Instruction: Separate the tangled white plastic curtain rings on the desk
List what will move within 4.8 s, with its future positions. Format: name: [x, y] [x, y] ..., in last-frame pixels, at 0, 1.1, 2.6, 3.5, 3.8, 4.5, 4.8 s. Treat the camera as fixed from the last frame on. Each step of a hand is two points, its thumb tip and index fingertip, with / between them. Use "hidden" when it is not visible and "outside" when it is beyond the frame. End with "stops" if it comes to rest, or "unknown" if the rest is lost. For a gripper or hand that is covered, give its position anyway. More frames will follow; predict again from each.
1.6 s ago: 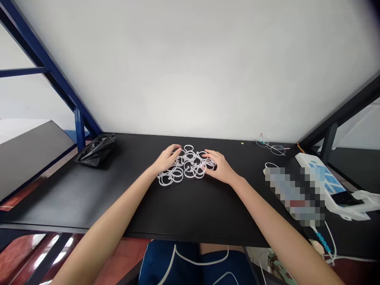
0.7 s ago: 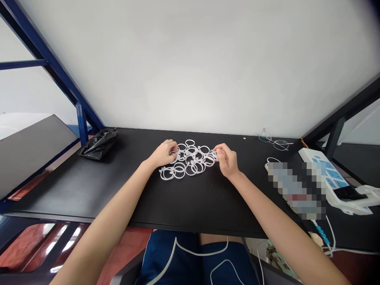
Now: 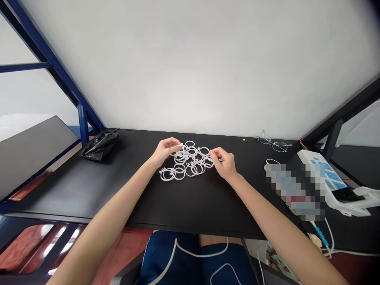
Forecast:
white plastic curtain ring: [179, 149] [192, 153] [188, 162] [192, 166] stops
left hand: [183, 148]/[180, 147] [190, 150]/[186, 155] [194, 153]/[184, 165] [196, 166]/[195, 165] [195, 167]/[195, 164] [205, 166]/[199, 163] [205, 167]/[201, 165]
right hand: [211, 153]/[212, 159] [199, 155]/[203, 158] [193, 170]/[189, 165] [200, 170]/[196, 173] [200, 170]/[195, 172] [203, 166]/[200, 171] [206, 166]/[205, 174]

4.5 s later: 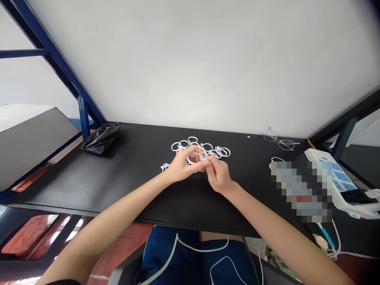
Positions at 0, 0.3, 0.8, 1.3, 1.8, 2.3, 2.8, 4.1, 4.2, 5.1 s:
left hand: [209, 163]/[203, 159] [210, 164]/[205, 161] [205, 161]/[205, 160] [203, 157]/[201, 164] [207, 170]/[199, 164] [203, 158]/[198, 166] [203, 158]/[198, 167] [203, 157]/[195, 167] stops
right hand: [206, 162]/[204, 168] [209, 163]/[208, 171] [208, 164]/[208, 173] [208, 163]/[209, 173] [205, 167]/[205, 174] [204, 166]/[203, 174] [203, 167]/[204, 175] [201, 170]/[203, 178] [201, 169]/[203, 178] [201, 167]/[199, 171]

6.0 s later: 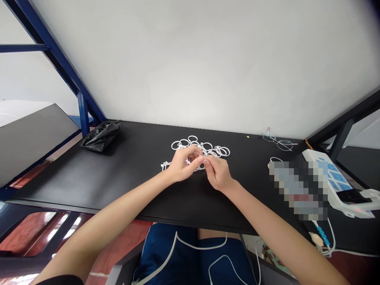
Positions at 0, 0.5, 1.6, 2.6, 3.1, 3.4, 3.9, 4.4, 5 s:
white plastic curtain ring: [195, 160] [194, 160] [195, 161] [194, 155] [184, 144] [170, 142] [162, 144] stops
white plastic curtain ring: hidden hidden hidden hidden [180, 168] [180, 168] [180, 168] [184, 172] [192, 166]
left hand: [205, 157]/[201, 159] [199, 156]/[200, 160] [205, 157]/[199, 164] [195, 147]/[200, 158] [183, 137]/[189, 146] [175, 136]/[169, 146] [171, 144]/[163, 146] [168, 144]/[163, 142] [167, 130]/[165, 125]
right hand: [206, 162]/[202, 167] [205, 164]/[203, 171] [206, 164]/[205, 174] [206, 160]/[204, 163] [202, 163]/[201, 167] [202, 160]/[201, 160] [186, 177]/[184, 176] [186, 176]/[182, 179] [192, 169]/[193, 173]

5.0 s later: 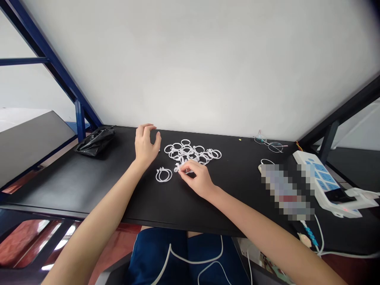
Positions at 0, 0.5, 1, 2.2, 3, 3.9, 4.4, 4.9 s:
white plastic curtain ring: [182, 168] [184, 156] [184, 158] [175, 152] [176, 159] [182, 158] [183, 156] [187, 155]
left hand: [158, 134]/[157, 130] [178, 158]/[188, 152] [182, 158]/[187, 154] [183, 143]/[181, 144] [184, 151]/[182, 152] [181, 156]/[184, 151] [183, 156]/[185, 152] [189, 161]/[190, 151]
right hand: [181, 171]/[182, 175] [185, 165]/[185, 165] [187, 164]/[187, 165] [188, 161]/[189, 164] [189, 161]/[188, 160] [189, 162]/[187, 162] [188, 163]/[186, 163] [191, 160]/[189, 161]

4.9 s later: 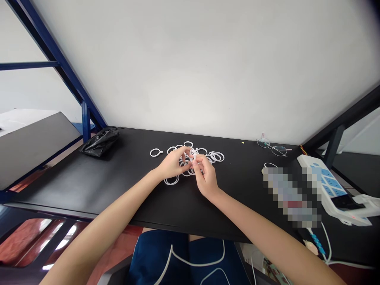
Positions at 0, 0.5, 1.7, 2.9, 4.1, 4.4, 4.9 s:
white plastic curtain ring: [190, 157] [190, 157] [185, 159] [183, 161] stops
left hand: [191, 164]/[193, 153] [194, 163]/[195, 152] [194, 166]/[195, 157] [194, 155]/[192, 164] [189, 154]/[181, 166] stops
right hand: [194, 162]/[192, 164] [193, 162]/[192, 165] [194, 164]/[192, 162] [186, 170]/[189, 177] [186, 172]/[188, 180] stops

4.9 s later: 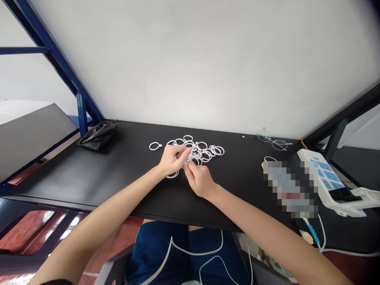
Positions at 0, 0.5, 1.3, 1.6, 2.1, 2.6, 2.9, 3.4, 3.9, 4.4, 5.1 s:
white plastic curtain ring: [183, 158] [183, 158] [175, 143] [172, 140] hidden hidden hidden [150, 142] stops
white plastic curtain ring: [172, 173] [172, 173] [172, 173] [172, 173] [172, 173] [174, 170] [180, 165] [188, 150] [191, 155] [191, 154] [191, 151]
left hand: [190, 148]/[181, 161] [190, 148]/[180, 161] [181, 137]/[178, 144] [180, 138]/[174, 139] [163, 142]/[161, 142] [160, 143]/[159, 142] [162, 142]/[162, 141] [185, 151]/[188, 149] [197, 161]/[195, 154] [198, 160]/[194, 153] [194, 156]/[195, 150]
right hand: [186, 166]/[187, 174] [185, 166]/[187, 175] [175, 176]/[183, 178] [170, 198]/[165, 181] [176, 180]/[171, 176] [177, 176]/[174, 179] [182, 167]/[177, 166] [192, 157]/[189, 153] [189, 160]/[188, 164] [194, 159]/[192, 161] [193, 157]/[197, 152]

